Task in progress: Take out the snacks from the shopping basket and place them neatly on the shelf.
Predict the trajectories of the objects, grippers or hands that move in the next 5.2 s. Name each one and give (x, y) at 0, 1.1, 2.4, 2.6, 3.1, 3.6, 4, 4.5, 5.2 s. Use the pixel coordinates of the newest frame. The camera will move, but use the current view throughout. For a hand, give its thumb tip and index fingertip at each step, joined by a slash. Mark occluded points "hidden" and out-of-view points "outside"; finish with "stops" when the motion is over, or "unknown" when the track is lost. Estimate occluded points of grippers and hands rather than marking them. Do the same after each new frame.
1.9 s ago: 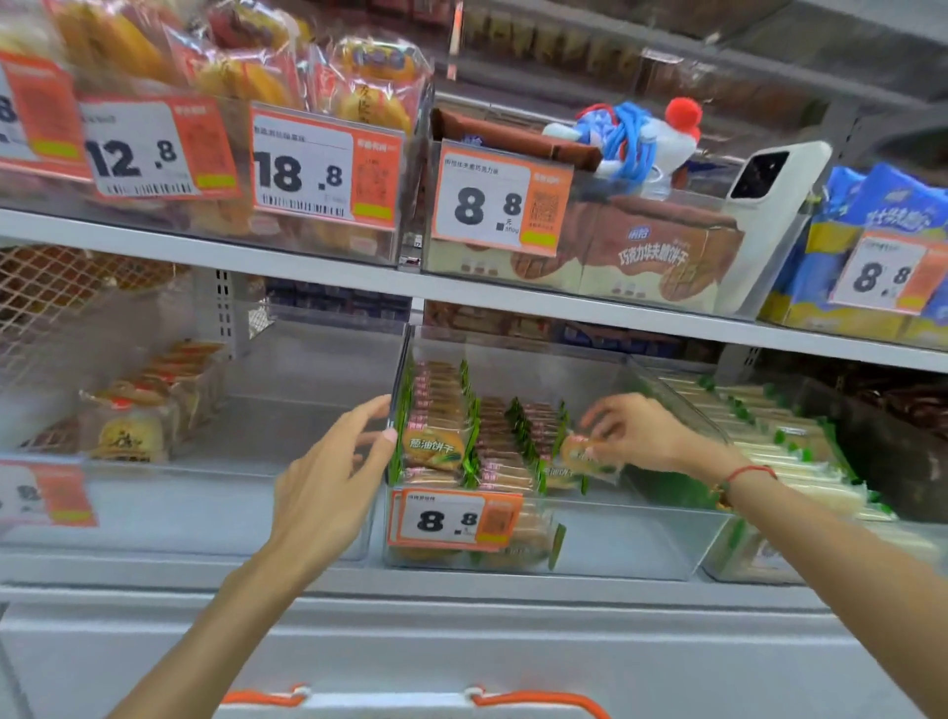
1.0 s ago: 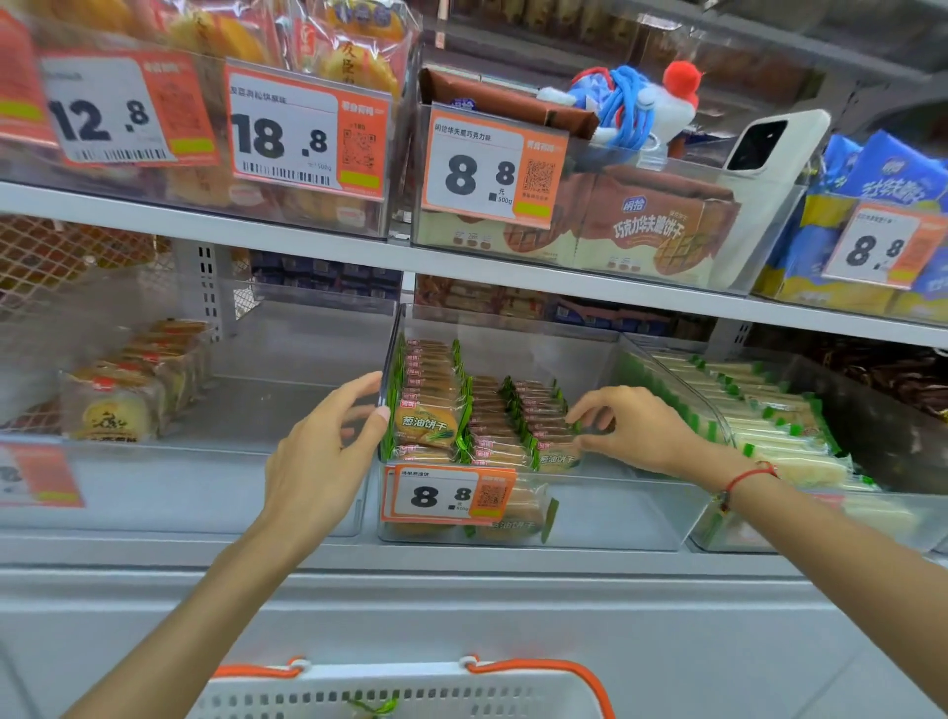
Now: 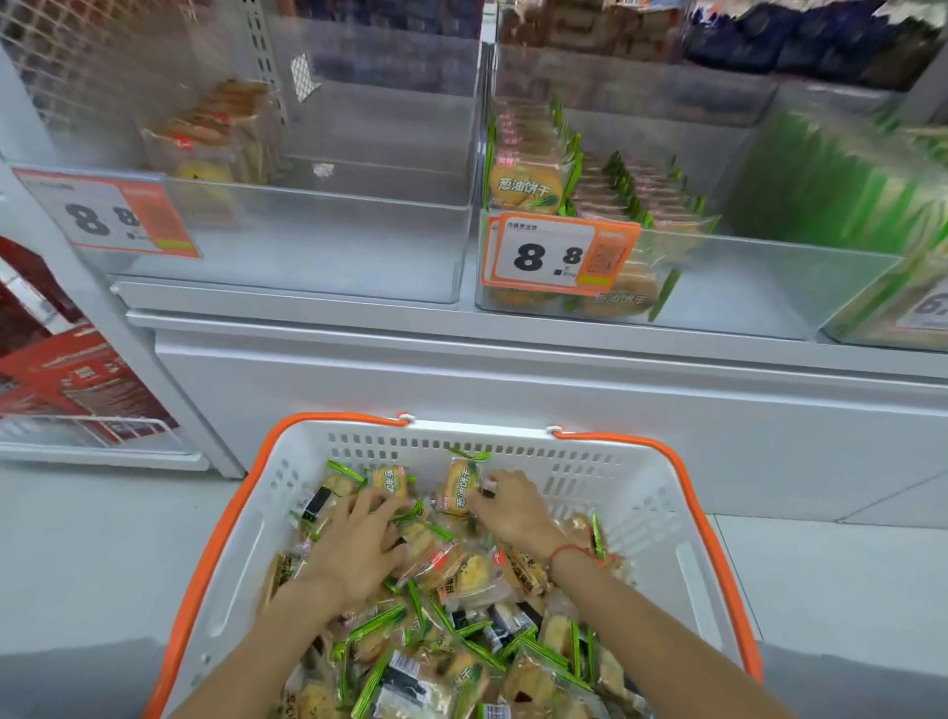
green-edged biscuit packet: (461, 485) (639, 306) (673, 239) (683, 239) stops
left hand: (410, 536)/(416, 491) (576, 257)/(558, 191) (541, 228)/(488, 93) (538, 229)/(488, 93) (539, 231)/(495, 103) (539, 230)/(496, 101) (515, 329)/(515, 290) (406, 547)/(407, 490) (379, 532)/(377, 529)
right hand: (465, 492)/(478, 490) (657, 312)/(631, 276) (675, 242)/(672, 228) (694, 239)/(697, 225) (681, 231)/(676, 235) (696, 228)/(688, 224) (635, 315)/(617, 291) (485, 547)/(475, 512) (410, 572)/(397, 528)

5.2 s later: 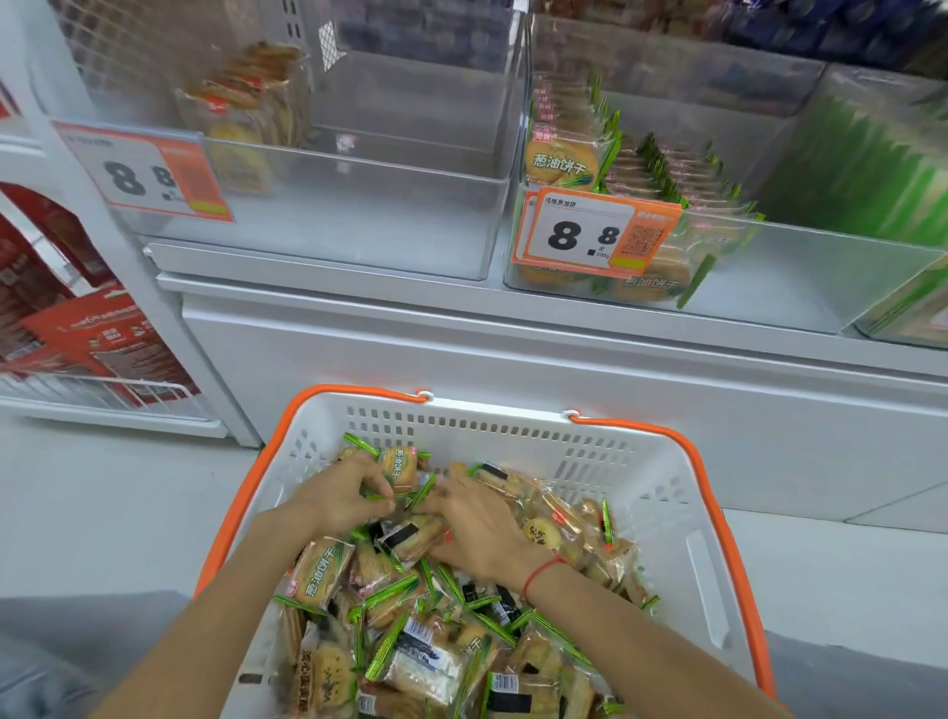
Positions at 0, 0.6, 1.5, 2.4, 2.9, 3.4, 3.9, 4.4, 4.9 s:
green-edged biscuit packet: (410, 535) (560, 399) (759, 225) (729, 230) (728, 240) (728, 240) (728, 240) (728, 240) hidden
green-edged biscuit packet: (398, 467) (398, 467) (398, 467) (398, 467) (398, 467) (398, 461) (445, 474) (635, 320) (782, 221)
left hand: (395, 504)/(393, 502) (532, 389)/(528, 378) (576, 209)/(527, 72) (574, 209)/(528, 79) (412, 408)/(428, 396) (369, 511)/(373, 480) (433, 452)/(415, 426) (616, 283)/(597, 259) (591, 209)/(523, 75)
right hand: (424, 544)/(412, 502) (572, 387)/(549, 386) (766, 217)/(756, 209) (739, 208)/(752, 198) (546, 420)/(534, 402) (381, 468)/(410, 460) (461, 480)/(445, 452) (640, 298)/(623, 291) (787, 201)/(768, 199)

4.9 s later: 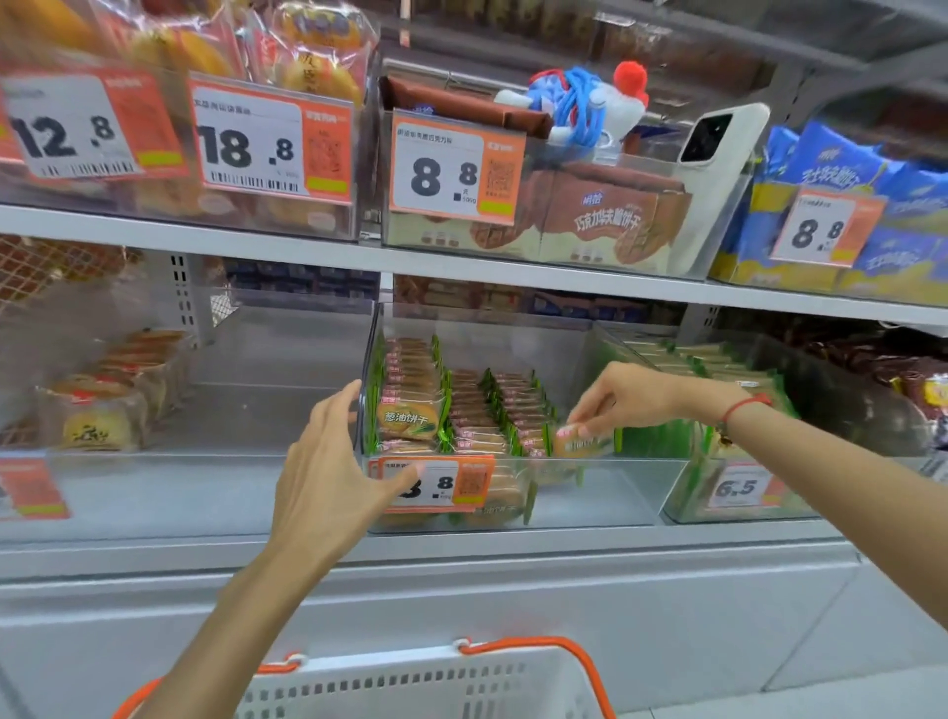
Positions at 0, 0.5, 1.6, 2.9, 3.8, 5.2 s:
green-edged biscuit packet: (582, 440) (555, 470) (563, 460) hidden hidden hidden
green-edged biscuit packet: hidden hidden outside (502, 516) (562, 467) (566, 475)
left hand: (424, 467)/(358, 374) (418, 465)/(359, 377) outside (484, 509)/(489, 491) (408, 471)/(355, 394) outside
right hand: (575, 432)/(565, 429) (545, 450)/(541, 454) outside (507, 501)/(488, 483) (560, 451)/(546, 454) outside

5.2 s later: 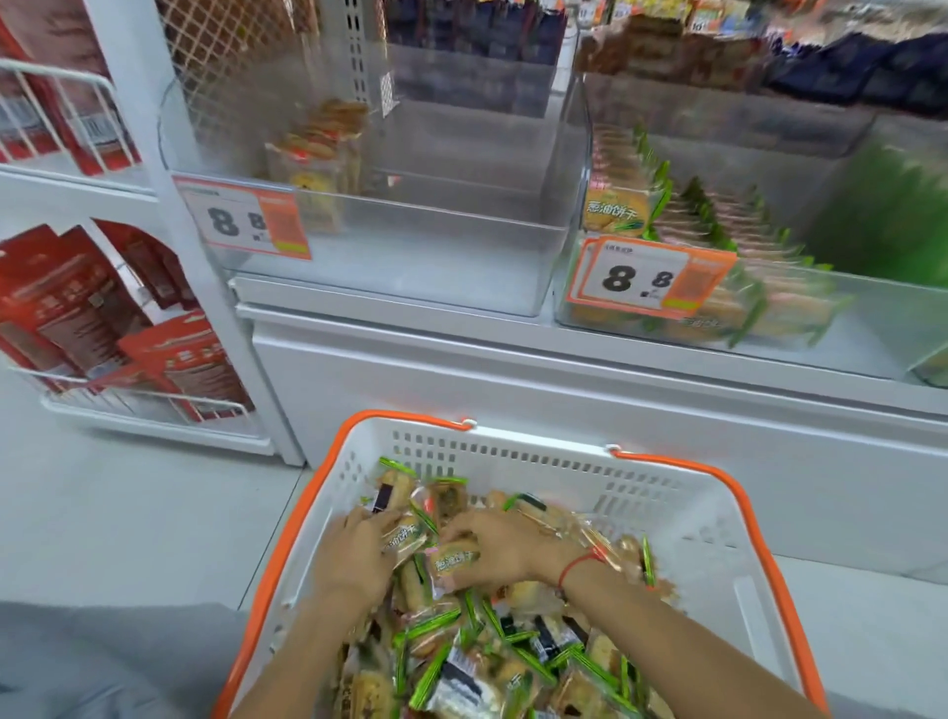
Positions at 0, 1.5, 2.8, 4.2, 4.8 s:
green-edged biscuit packet: (452, 562) (805, 306) (797, 316) stops
green-edged biscuit packet: (403, 534) hidden hidden (587, 429) (710, 344)
left hand: (390, 537)/(398, 495) (653, 247)/(583, 161) (482, 486)/(501, 482) (613, 468)/(604, 395) (686, 317)/(678, 296)
right hand: (439, 585)/(438, 545) (811, 282)/(797, 288) (585, 529)/(574, 520) (587, 409)/(568, 393) (693, 356)/(688, 296)

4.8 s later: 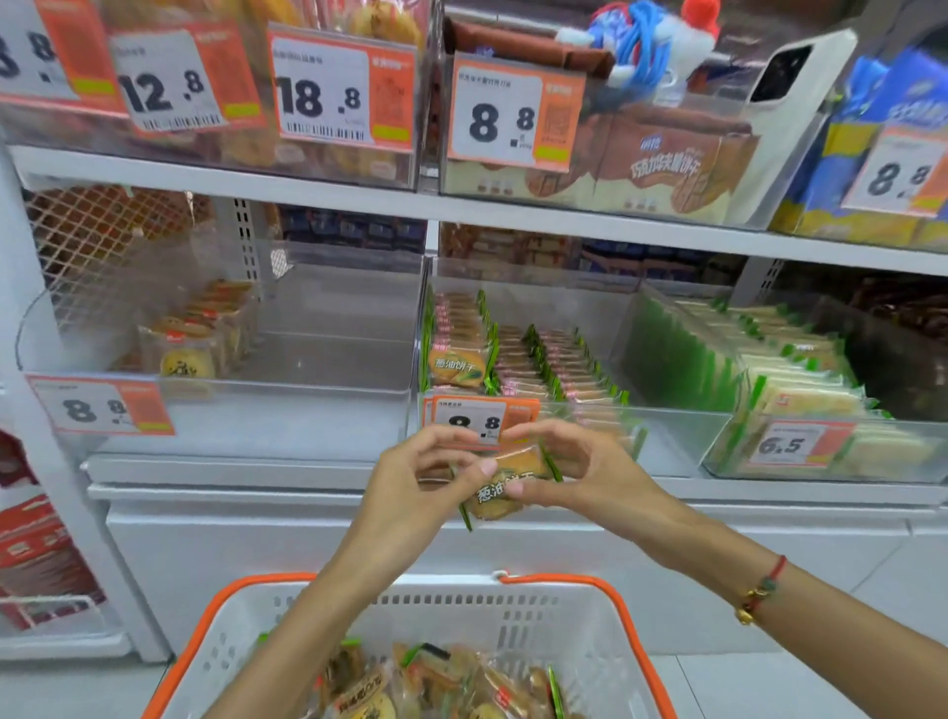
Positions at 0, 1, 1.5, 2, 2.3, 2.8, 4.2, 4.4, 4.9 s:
green-edged biscuit packet: (504, 483) (598, 334) (592, 342) stops
green-edged biscuit packet: hidden hidden hidden hidden hidden hidden (531, 712) (498, 624) (507, 511)
left hand: (493, 460)/(487, 441) (447, 309)/(423, 288) (451, 310)/(425, 287) (448, 312)/(421, 290) (454, 323)/(432, 287) (435, 572)/(450, 556) outside/(433, 696) (468, 647)/(481, 658) (472, 491)/(470, 480)
right hand: (499, 493)/(495, 441) (601, 332)/(594, 326) (587, 336)/(587, 332) (598, 349)/(589, 326) (580, 349)/(573, 334) (517, 590)/(505, 574) outside (508, 665)/(484, 608) (501, 531)/(494, 497)

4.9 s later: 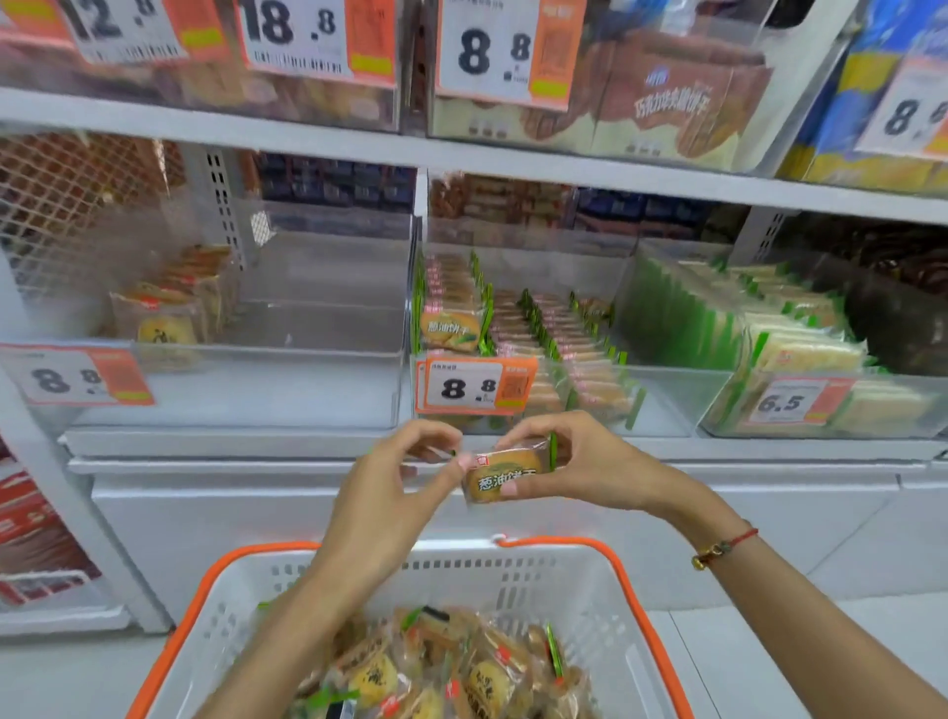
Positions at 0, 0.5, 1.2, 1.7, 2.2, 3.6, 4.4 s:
green-edged biscuit packet: (505, 473) (633, 278) (592, 307) stops
green-edged biscuit packet: hidden hidden hidden hidden hidden (493, 582) (473, 499)
left hand: (469, 453)/(466, 442) (430, 277)/(411, 248) (426, 292)/(421, 253) (427, 284)/(418, 253) (448, 362)/(442, 329) (447, 602)/(460, 599) (476, 513)/(479, 501)
right hand: (500, 493)/(491, 459) (624, 281)/(636, 263) (589, 298)/(592, 300) (593, 309)/(590, 297) (582, 383)/(576, 369) (504, 538)/(489, 564) (469, 486)/(461, 481)

